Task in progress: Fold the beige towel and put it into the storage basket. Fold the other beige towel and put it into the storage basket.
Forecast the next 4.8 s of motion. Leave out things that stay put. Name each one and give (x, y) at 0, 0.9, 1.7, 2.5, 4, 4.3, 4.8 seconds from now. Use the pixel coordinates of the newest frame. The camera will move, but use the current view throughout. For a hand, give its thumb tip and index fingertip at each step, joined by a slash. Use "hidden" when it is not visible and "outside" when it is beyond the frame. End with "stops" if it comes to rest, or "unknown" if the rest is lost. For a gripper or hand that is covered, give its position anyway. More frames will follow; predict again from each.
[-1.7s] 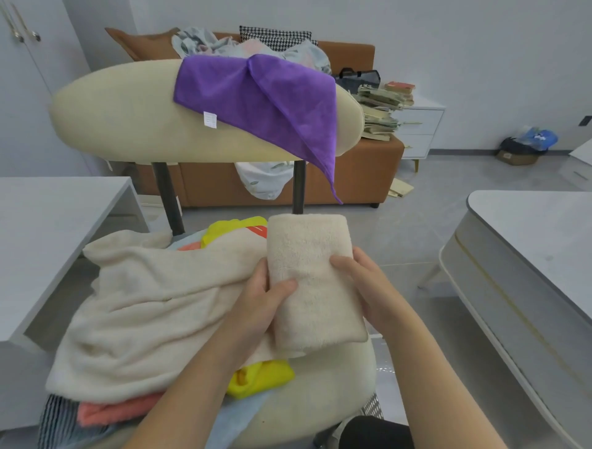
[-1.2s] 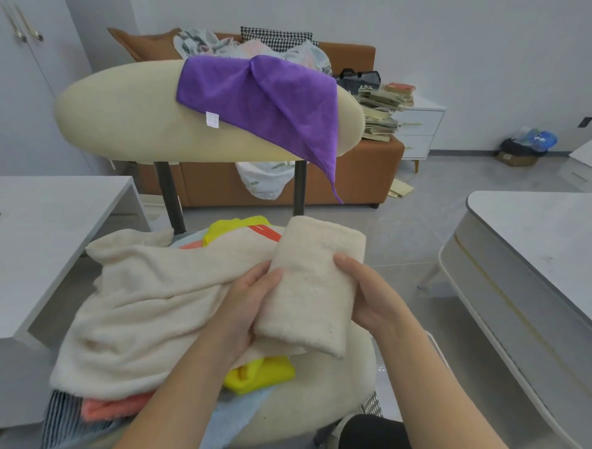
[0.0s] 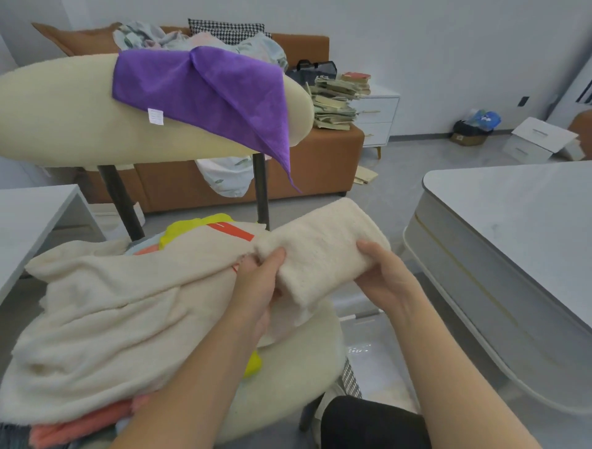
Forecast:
plain beige towel: (320, 250) (385, 364) (362, 361) (371, 361) stops
beige towel with red print: (139, 317) (139, 317) (139, 317) (139, 317) (183, 322) (172, 323) (153, 322)
left hand: (282, 248)/(281, 245) (365, 361)/(344, 347) (360, 392)/(361, 365) (376, 293)/(373, 280) (143, 286)/(160, 259) (188, 268)/(189, 268) (211, 258)/(214, 259)
right hand: (354, 242)/(347, 233) (399, 359)/(395, 361) (386, 368)/(377, 344) (392, 304)/(381, 282) (264, 257)/(270, 256) (262, 254)/(254, 237) (259, 269)/(230, 255)

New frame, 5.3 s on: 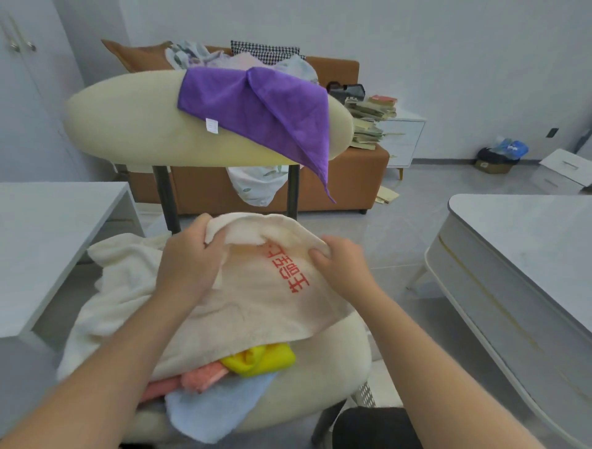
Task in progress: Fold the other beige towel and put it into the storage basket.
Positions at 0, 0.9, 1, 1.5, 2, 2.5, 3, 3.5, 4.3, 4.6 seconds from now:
beige towel with red print: (208, 301) (93, 2) outside outside (210, 146) (216, 227) (223, 285) (218, 249) (220, 287) (223, 278)
right hand: (311, 249)/(313, 259) outside outside unknown

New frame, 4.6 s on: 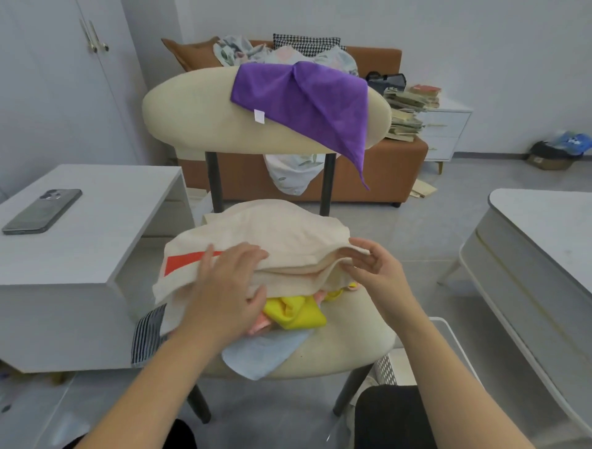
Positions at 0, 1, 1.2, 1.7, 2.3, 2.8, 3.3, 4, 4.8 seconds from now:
beige towel with red print: (268, 248) (258, 249) (258, 249) (257, 247) (258, 247) (258, 247) (258, 247) (269, 242) (256, 246)
left hand: (260, 285)/(265, 258) (317, 261)/(320, 259) (310, 259)/(315, 235) (322, 270)/(324, 258) (313, 263)/(329, 248) (313, 265)/(327, 265) (319, 269)/(321, 268) (227, 275)/(231, 269) (168, 268)/(164, 268)
right hand: (348, 269)/(349, 245) (344, 261)/(346, 234) (344, 269)/(345, 259) (345, 266)/(344, 269) (337, 257)/(334, 259) (335, 259)/(342, 259) (340, 251)/(340, 245) (354, 238)/(358, 235) (355, 251)/(356, 247)

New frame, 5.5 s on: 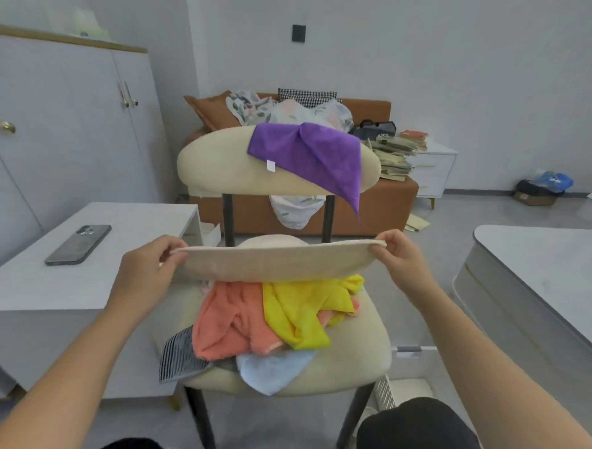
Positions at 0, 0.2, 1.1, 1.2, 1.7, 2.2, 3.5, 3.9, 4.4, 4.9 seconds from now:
beige towel with red print: (276, 260) (284, 206) (302, 240) (302, 235) (296, 212) (295, 207) (280, 313) (282, 311) (288, 303) (305, 288)
left hand: (185, 254)/(189, 254) (168, 171)/(169, 175) (175, 131)/(179, 138) (169, 112)/(173, 120) (184, 63)/(189, 77) (176, 156)/(185, 167) (222, 262)/(216, 275) (224, 256)/(228, 261) (225, 240)/(226, 245) (210, 235)/(213, 230)
right hand: (371, 249)/(374, 246) (402, 178)/(406, 175) (445, 137)/(432, 149) (453, 134)/(438, 143) (421, 97)/(413, 109) (414, 181)/(404, 189) (360, 288)/(359, 296) (362, 290)/(364, 296) (378, 285)/(377, 291) (419, 256)/(418, 251)

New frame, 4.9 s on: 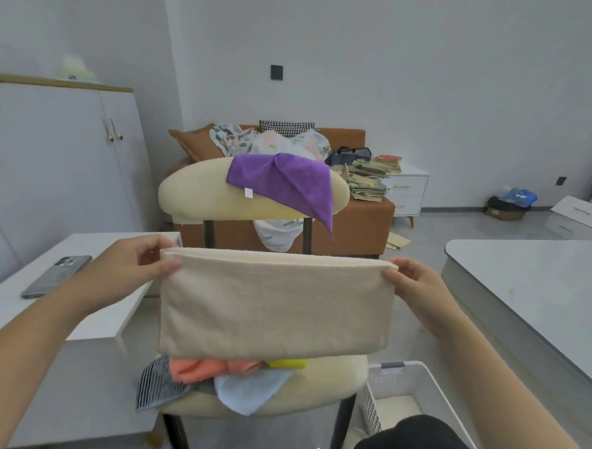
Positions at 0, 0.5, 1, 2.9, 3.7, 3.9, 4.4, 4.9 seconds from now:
beige towel with red print: (276, 305) (269, 314) (260, 310) (282, 301) (267, 306) (274, 309) (284, 307) (292, 306)
left hand: (185, 259)/(187, 255) (179, 258)/(177, 272) (203, 277)/(207, 292) (258, 289)/(260, 267) unknown
right hand: (379, 270)/(379, 266) (361, 260)/(357, 259) (321, 274)/(332, 257) (280, 274)/(255, 274) (235, 282)/(229, 272) (234, 293)/(237, 277) unknown

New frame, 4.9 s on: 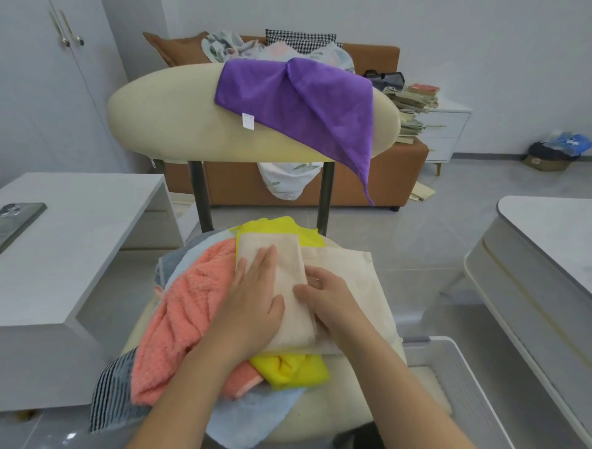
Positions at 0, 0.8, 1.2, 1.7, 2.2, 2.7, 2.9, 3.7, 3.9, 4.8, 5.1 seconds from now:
beige towel with red print: (310, 292) (308, 295) (341, 278) (361, 298) (382, 330) (442, 328) (448, 305) (489, 341) (481, 352) (419, 382) (419, 382)
left hand: (280, 287)/(271, 238) (260, 270)/(248, 289) (320, 259)/(333, 268) (358, 266)/(348, 270) (380, 322)/(371, 265) (448, 334)/(406, 270) (397, 279)/(384, 283) (466, 310)/(451, 327) (467, 352)/(437, 340) (410, 405)/(406, 375) (405, 402)/(402, 380)
right hand: (297, 290)/(288, 272) (303, 298)/(288, 258) (385, 251)/(351, 253) (371, 287)/(362, 284) (401, 312)/(389, 271) (486, 308)/(476, 269) (497, 305)/(461, 274) (509, 354)/(497, 340) (506, 360)/(493, 348) (428, 395)/(423, 397) (442, 413)/(449, 406)

